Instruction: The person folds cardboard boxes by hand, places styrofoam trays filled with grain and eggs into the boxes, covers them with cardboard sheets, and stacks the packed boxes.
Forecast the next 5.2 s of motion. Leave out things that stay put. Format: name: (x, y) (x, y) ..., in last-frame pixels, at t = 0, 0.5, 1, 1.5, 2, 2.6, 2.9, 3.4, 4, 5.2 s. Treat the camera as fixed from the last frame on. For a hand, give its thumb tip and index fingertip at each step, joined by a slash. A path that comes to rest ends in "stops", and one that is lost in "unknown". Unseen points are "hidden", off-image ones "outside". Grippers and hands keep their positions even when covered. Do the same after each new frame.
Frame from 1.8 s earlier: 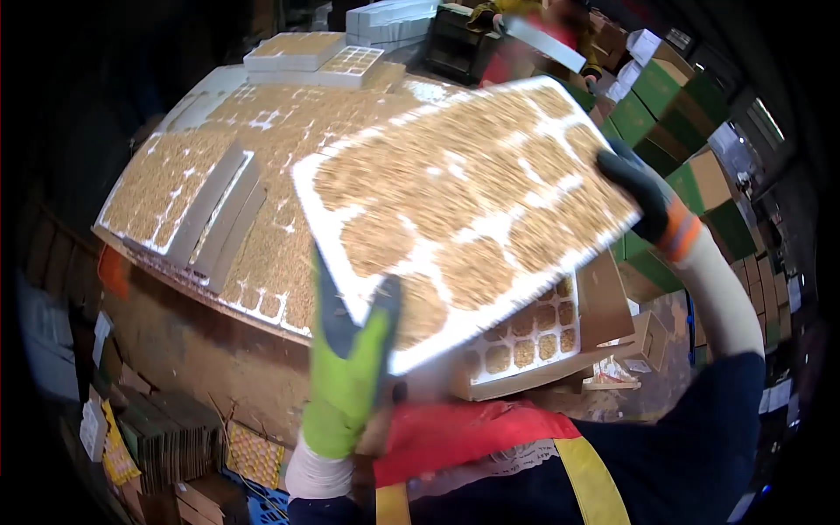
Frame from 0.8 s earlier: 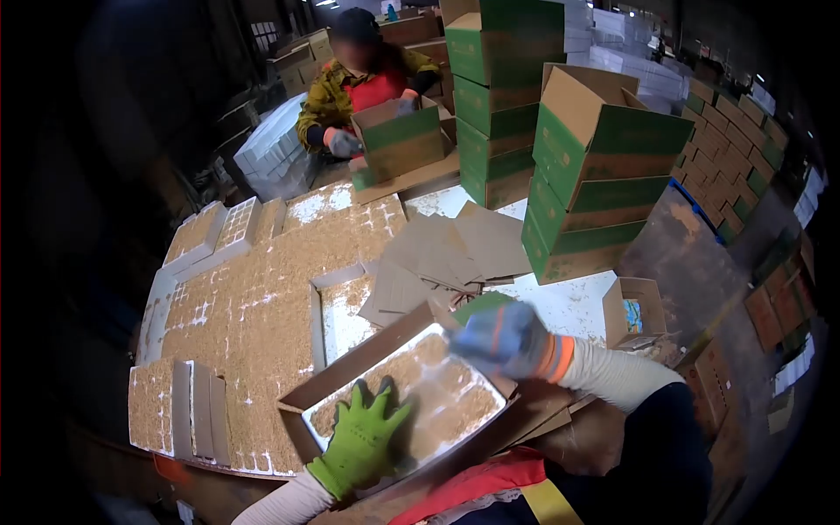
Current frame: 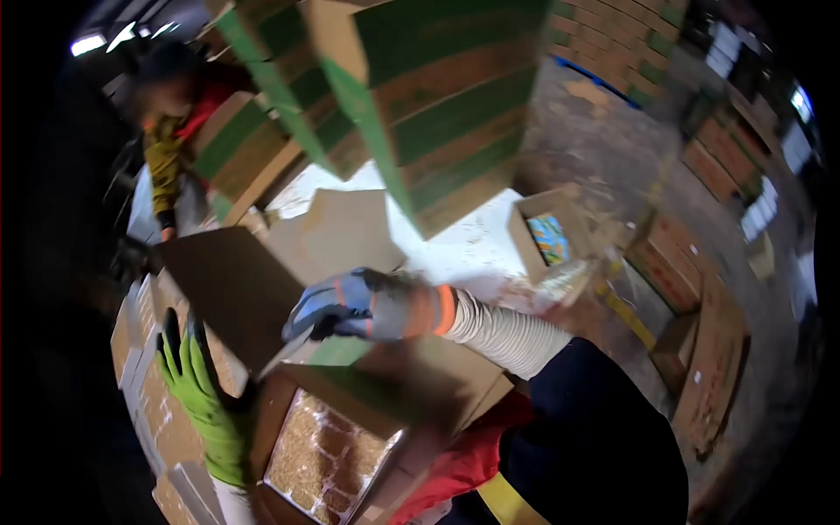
green and brown cardboard box: (335, 446) (335, 446) (335, 446) (335, 446) (315, 457) (330, 448) (316, 423) outside outside outside
grey cardboard sheet: (236, 291) (428, 230) (457, 255) (364, 247) (299, 464) (309, 469) (309, 469) hidden hidden hidden
green and brown cardboard box: (420, 374) (420, 374) (420, 374) (420, 374) (420, 374) (420, 374) (420, 374) (420, 374) (420, 374) (348, 420)
left hand: (247, 366)/(206, 321) (361, 291)/(366, 247) (460, 298)/(463, 261) (310, 290)/(339, 250) (346, 507)/(345, 487) (307, 510)/(269, 506) (269, 483)/(251, 461) outside outside outside/(275, 516)
right hand: (333, 338)/(298, 328) (532, 224)/(533, 217) (540, 252)/(537, 237) (522, 293)/(529, 289) (337, 425)/(305, 403) (336, 425)/(326, 421) (359, 389)/(356, 373) outside outside (418, 366)/(401, 351)

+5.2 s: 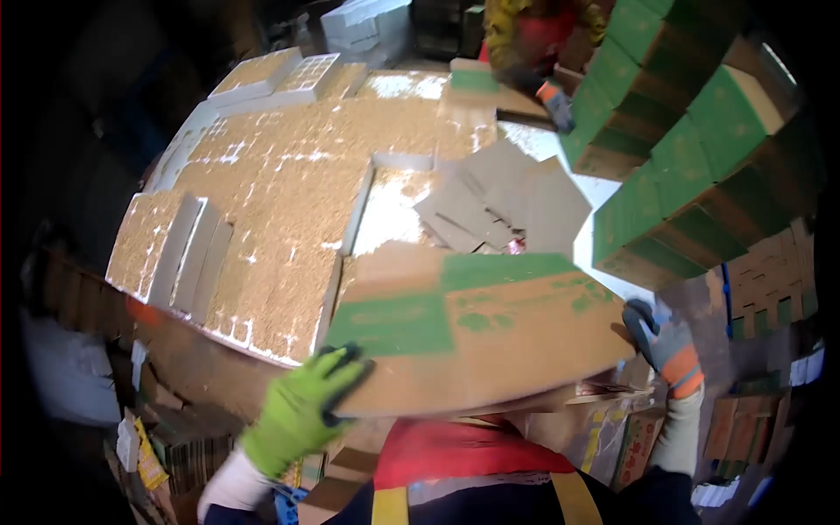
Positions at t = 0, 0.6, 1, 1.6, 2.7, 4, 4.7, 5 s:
green and brown cardboard box: (472, 328) (462, 286) (459, 280) (498, 292) (501, 322) (487, 321) (492, 357) (492, 357)
white foam tray of grain: (269, 315) (269, 315) (269, 315) (269, 315) (269, 315) (277, 306) (473, 295) (508, 358)
left hand: (356, 419)/(366, 358) (492, 344)/(505, 319) (411, 506)/(438, 381) (447, 336)/(454, 299) (467, 390)/(382, 308) (261, 340)/(268, 337) (338, 353)/(336, 296) (383, 347)/(368, 307)
right hand: (623, 337)/(626, 320) (530, 200)/(528, 169) (450, 195)/(452, 160) (628, 323)/(629, 243) (648, 259)/(597, 286) (580, 289)/(596, 237) (646, 263)/(593, 232) (645, 356)/(629, 285)

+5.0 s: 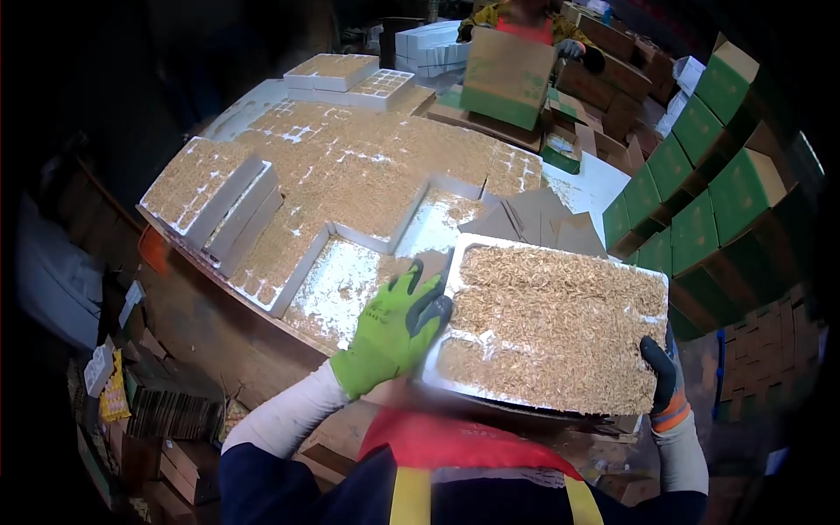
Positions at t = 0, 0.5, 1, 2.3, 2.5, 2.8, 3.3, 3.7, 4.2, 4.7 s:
white foam tray of grain: (551, 328) (500, 348) (494, 357) (492, 363) (492, 363) hidden hidden hidden hidden hidden
white foam tray of grain: (378, 199) (378, 199) (378, 199) (381, 181) (461, 209) (567, 330) (505, 364) stops
grey cardboard sheet: hidden hidden hidden hidden hidden hidden (483, 238) (503, 260) (434, 183) (528, 159)
left hand: (446, 311)/(439, 276) (431, 334)/(422, 277) (423, 324)/(414, 277) (318, 194)/(336, 190) (337, 186)/(358, 181) (448, 279)/(461, 247) (442, 256)/(451, 246) (489, 232)/(479, 219) (373, 179)/(373, 170) (436, 171)/(439, 135)
right hand: (651, 343)/(641, 296) (585, 355)/(591, 338) (519, 378)/(549, 327) (532, 263)/(539, 276) (612, 188)/(576, 188) (681, 332)/(660, 304) (567, 365)/(592, 372) (582, 320)/(593, 328) (618, 394)/(627, 389) (640, 381)/(640, 380)

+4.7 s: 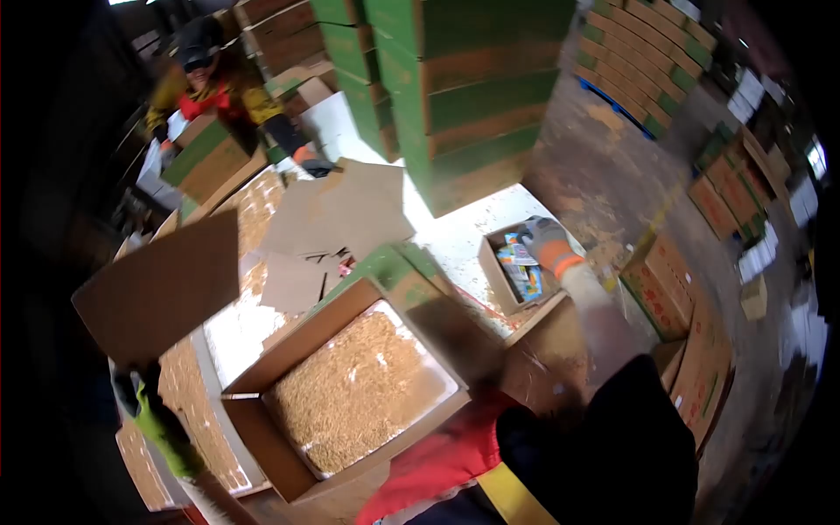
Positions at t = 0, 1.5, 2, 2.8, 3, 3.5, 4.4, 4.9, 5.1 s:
green and brown cardboard box: (472, 39) (472, 39) (472, 39) (472, 39) (472, 39) (472, 39) outside outside outside
green and brown cardboard box: (348, 387) (347, 389) (340, 376) outside outside outside outside stops
brown cardboard sheet: hidden (507, 237) (507, 237) (507, 237) (507, 237) (507, 237) (507, 237) (412, 157) (420, 151)
stack of green and brown boxes: (472, 144) (472, 144) (472, 144) (472, 144) (472, 144) (472, 144) (486, 107) (477, 94) (465, 94)
left hand: (137, 384)/(122, 354) (299, 438)/(274, 418) (285, 439)/(281, 419) unknown
right hand: (520, 237)/(521, 234) (407, 377)/(391, 371) (423, 336)/(420, 322) unknown

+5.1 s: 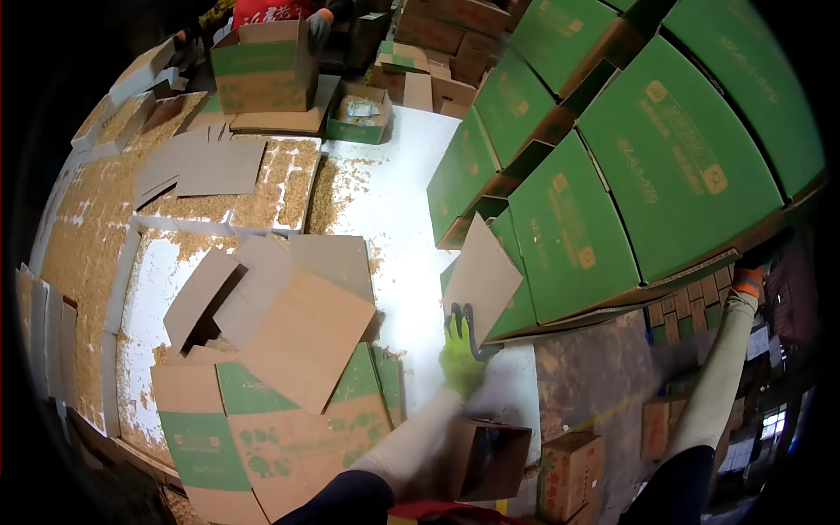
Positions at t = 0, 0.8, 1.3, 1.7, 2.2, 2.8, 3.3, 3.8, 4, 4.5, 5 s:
green and brown cardboard box: (696, 164) (682, 131) (678, 155) (674, 158) (673, 153) (621, 179) (661, 215) (650, 223) (650, 223) (650, 223) (604, 233)
brown cardboard sheet: (480, 278) (483, 256) (416, 274) (394, 310) stops
stack of green and brown boxes: (571, 262) (568, 247) (560, 246) (568, 260) (572, 259) (543, 282) (555, 288) (541, 292) (541, 292) (525, 279) (536, 282)
left hand: (502, 344)/(464, 305) (500, 327)/(469, 280) (377, 350)/(373, 312) (627, 38)/outside (680, 15)/outside (456, 176)/(437, 143) (671, 86)/(656, 53) (144, 438)/(139, 430) (144, 436)/(132, 425) (476, 351)/(460, 302) (470, 322)/(448, 283)
right hand: (784, 235)/(780, 221) (770, 214)/(765, 202) (756, 214)/(750, 201) (756, 217)/(752, 204) (704, 247)/(717, 240) (516, 310)/(527, 303) (534, 348)/(552, 330) (545, 445)/(551, 430) (540, 393)/(537, 374) (563, 309)/(557, 304) (554, 313)/(549, 308)

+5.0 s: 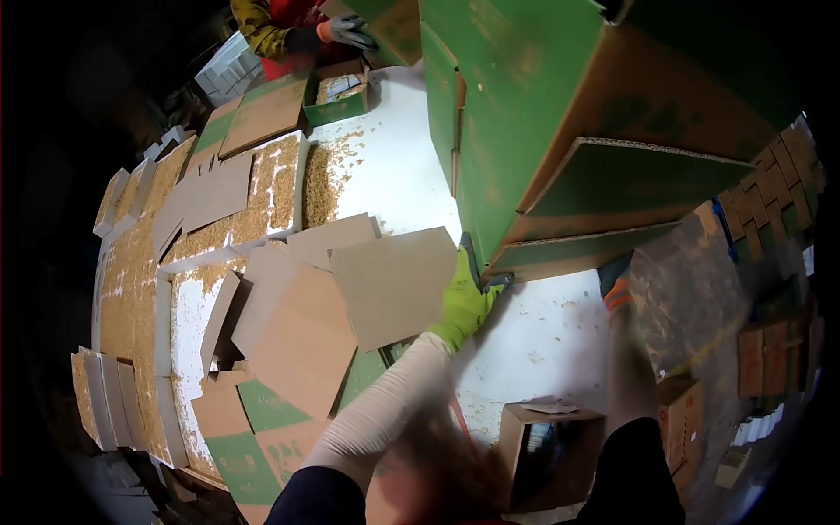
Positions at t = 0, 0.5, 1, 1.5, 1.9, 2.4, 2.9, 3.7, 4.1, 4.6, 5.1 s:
brown cardboard sheet: (394, 285) (349, 272) (296, 264) (296, 264) (296, 264) (296, 264) (296, 264) hidden hidden hidden hidden
green and brown cardboard box: (282, 440) (282, 440) (282, 440) (260, 458) (264, 434) (233, 457) (204, 453) (94, 407) (122, 437) (100, 450) (135, 452)
small cardboard box of blue packets: (549, 453) (549, 453) (549, 453) (549, 453) (544, 454) (443, 471) (364, 515) stops
stack of green and brown boxes: (584, 210) (575, 203) (349, 348) stops
left hand: (504, 284)/(465, 239) (434, 324)/(410, 275) (152, 355)/(162, 334) (195, 456)/(194, 444) (180, 426)/(184, 419) (168, 432)/(170, 421) (192, 503)/(159, 463) (97, 447)/(80, 435) unknown
right hand: (622, 247)/(616, 241) (631, 258)/(622, 252) (525, 491)/(548, 470) (356, 454)/(395, 430) (481, 473)/(522, 468) (440, 522)/(438, 506) (276, 467)/(306, 450) (77, 375)/(78, 335) (80, 397)/(75, 368) (126, 490)/(108, 447) (104, 405)/(93, 352)

